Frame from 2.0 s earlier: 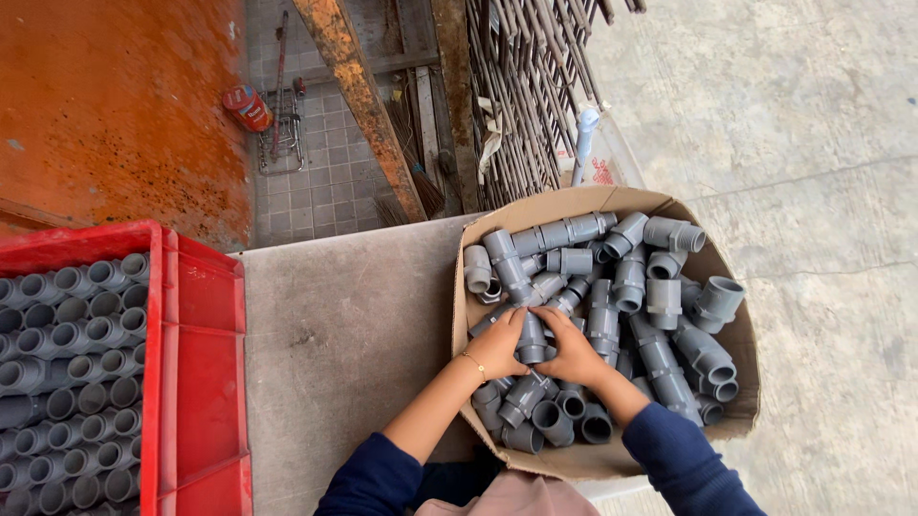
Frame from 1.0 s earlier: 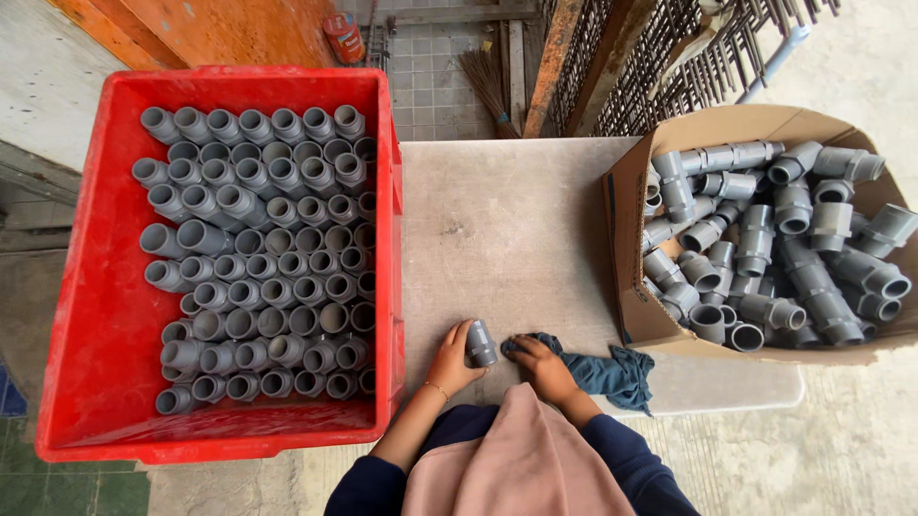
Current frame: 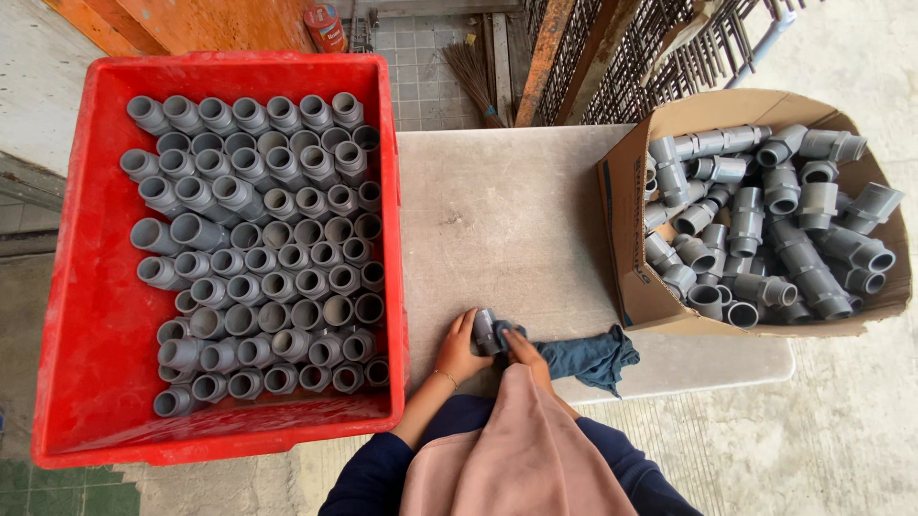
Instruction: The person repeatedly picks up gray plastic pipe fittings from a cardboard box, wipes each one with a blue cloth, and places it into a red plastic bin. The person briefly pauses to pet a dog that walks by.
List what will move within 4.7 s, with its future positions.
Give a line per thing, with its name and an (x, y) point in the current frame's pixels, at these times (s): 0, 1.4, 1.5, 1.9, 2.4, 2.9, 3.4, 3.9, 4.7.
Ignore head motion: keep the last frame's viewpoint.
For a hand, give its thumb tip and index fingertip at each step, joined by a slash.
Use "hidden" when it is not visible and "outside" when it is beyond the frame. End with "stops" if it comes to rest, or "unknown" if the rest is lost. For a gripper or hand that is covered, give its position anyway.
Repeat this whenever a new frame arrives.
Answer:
right hand: (510, 352)/(503, 326) (508, 339)/(501, 318) (503, 335)/(494, 312) (485, 334)/(470, 321) (511, 357)/(492, 343) (520, 336)/(510, 323) (483, 350)/(475, 339) (497, 352)/(486, 339) (522, 341)/(513, 327)

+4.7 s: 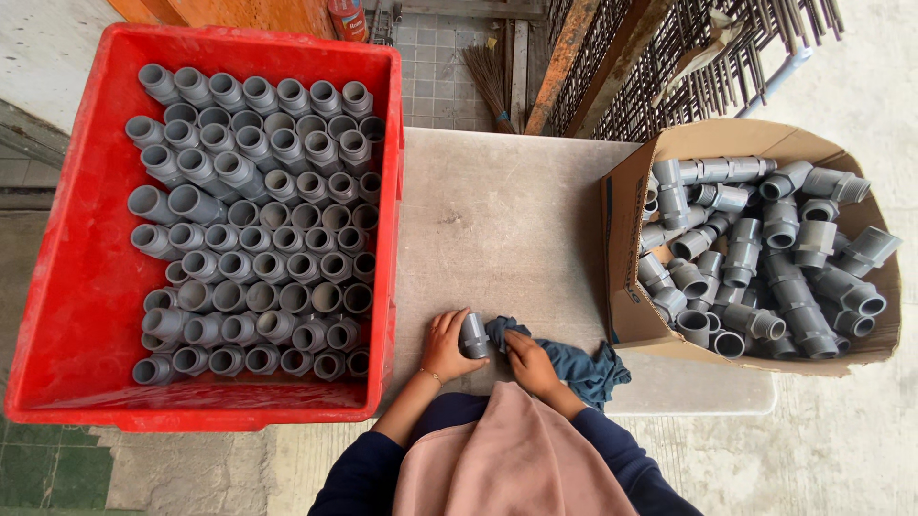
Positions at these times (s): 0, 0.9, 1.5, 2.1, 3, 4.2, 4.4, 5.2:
left hand: (483, 362)/(469, 307) (477, 358)/(466, 307) (480, 360)/(471, 304) (481, 358)/(470, 307) (482, 360)/(468, 301) (478, 364)/(462, 307) (473, 369)/(464, 311) (494, 328)/(476, 313)
right hand: (506, 347)/(498, 332) (480, 348)/(470, 336) (507, 334)/(496, 320) (486, 320)/(482, 312) (496, 341)/(490, 327) (491, 354)/(488, 338) (474, 367)/(464, 350) (519, 325)/(520, 314)

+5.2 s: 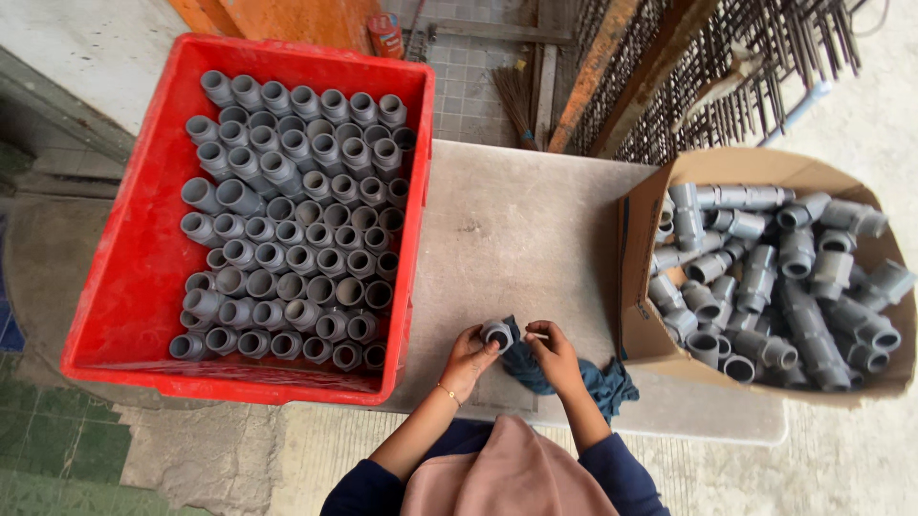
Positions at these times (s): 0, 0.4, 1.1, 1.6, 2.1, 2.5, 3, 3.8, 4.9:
gray plastic pipe fitting: (496, 337) (488, 293) (319, 184) (316, 175) stops
gray plastic pipe fitting: (689, 230) (689, 230) (689, 230) (689, 230) (689, 230) (689, 230) (689, 230) (689, 230) (707, 264)
left hand: (504, 337)/(487, 322) (488, 309)/(480, 294) (335, 220)/(321, 197) (333, 218)/(324, 194) (341, 216)/(325, 192) (342, 220)/(328, 195) (339, 224)/(324, 198) (632, 267)/(633, 221) (713, 288)/(712, 244)
right hand: (528, 335)/(529, 325) (490, 319)/(496, 278) (319, 201)/(333, 174) (316, 189)/(336, 167) (323, 189)/(333, 168) (335, 194)/(324, 157) (349, 230)/(341, 191) (642, 268)/(644, 229) (704, 286)/(713, 261)

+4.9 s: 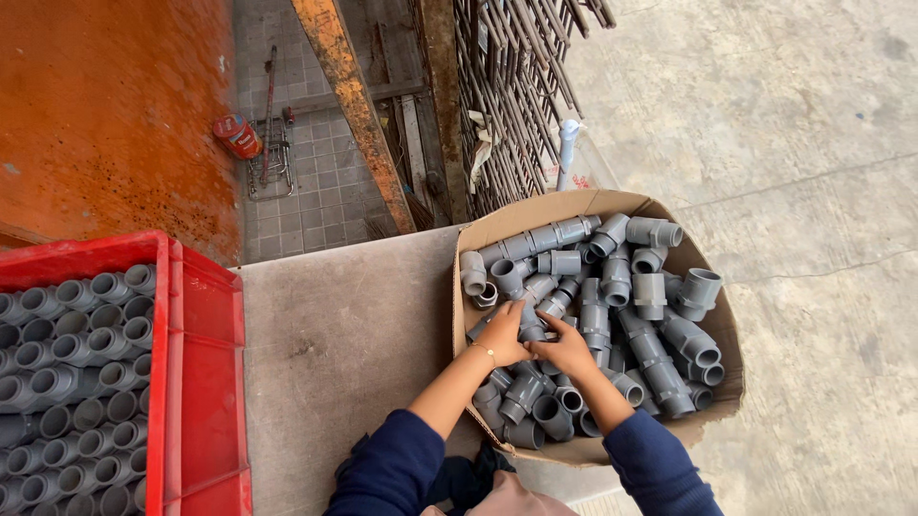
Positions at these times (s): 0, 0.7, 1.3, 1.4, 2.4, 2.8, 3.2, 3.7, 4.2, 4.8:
gray plastic pipe fitting: (528, 321) (319, 484) (308, 504) (316, 502) (309, 502) (317, 498) (327, 489) (325, 484) (327, 489) (330, 491)
blue cloth: (466, 470) (466, 470) (429, 496) (438, 489) (433, 490) (455, 480) (454, 483) (439, 489) (451, 492) (453, 491)
left hand: (531, 352)/(524, 301) (343, 506)/(320, 444) outside/(315, 469) outside/(314, 466) outside/(313, 466) (345, 514)/(327, 453) (351, 505)/(328, 448) (353, 504)/(328, 444) (355, 505)/(328, 447) (354, 511)/(330, 455)
right hand: (530, 347)/(539, 312) (357, 496)/(350, 432) outside/(305, 492) (341, 489)/(341, 466) (336, 489)/(320, 467) (363, 463)/(358, 447) (352, 465)/(348, 448) (347, 505)/(316, 498) (371, 496)/(345, 493) (367, 488)/(335, 467)

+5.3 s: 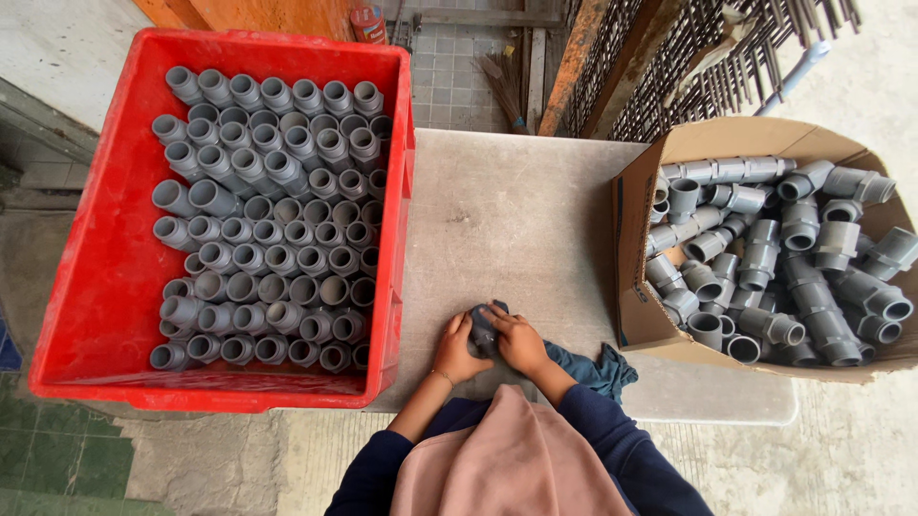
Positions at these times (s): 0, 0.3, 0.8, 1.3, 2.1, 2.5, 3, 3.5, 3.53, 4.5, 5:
right hand: (502, 334)/(476, 308) (506, 339)/(480, 319) (501, 329)/(484, 315) (505, 350)/(481, 328) (493, 353)/(474, 326) (487, 349)/(488, 341) (493, 354)/(480, 344) (501, 343)/(479, 325) (503, 338)/(485, 320) (499, 346)/(484, 325) (526, 338)/(513, 318)

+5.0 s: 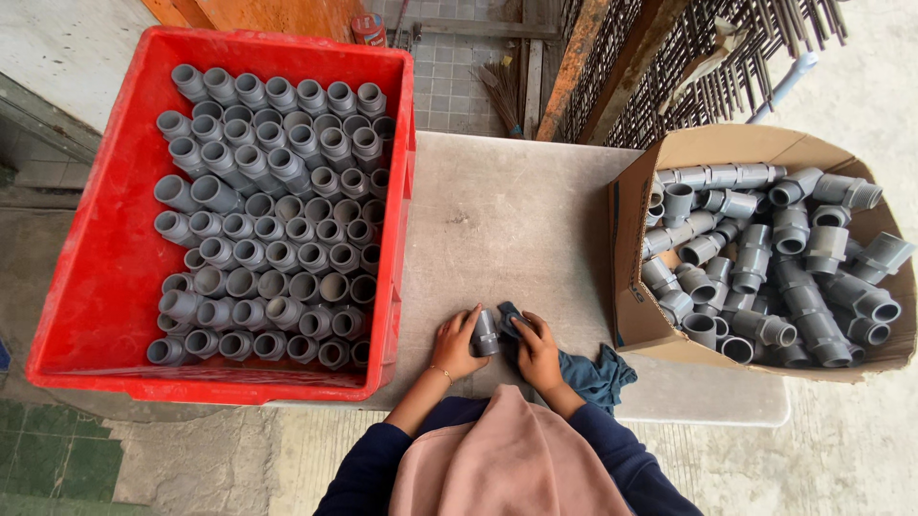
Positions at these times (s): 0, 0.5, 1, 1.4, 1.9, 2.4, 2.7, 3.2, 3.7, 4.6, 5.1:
right hand: (524, 337)/(511, 317) (496, 348)/(474, 333) (508, 344)/(488, 330) (476, 347)/(468, 323) (491, 338)/(488, 322) (484, 343)/(473, 327) (499, 322)/(506, 302) (485, 342)/(475, 312) (489, 350)/(464, 338) (503, 330)/(484, 308) (493, 340)/(467, 330)

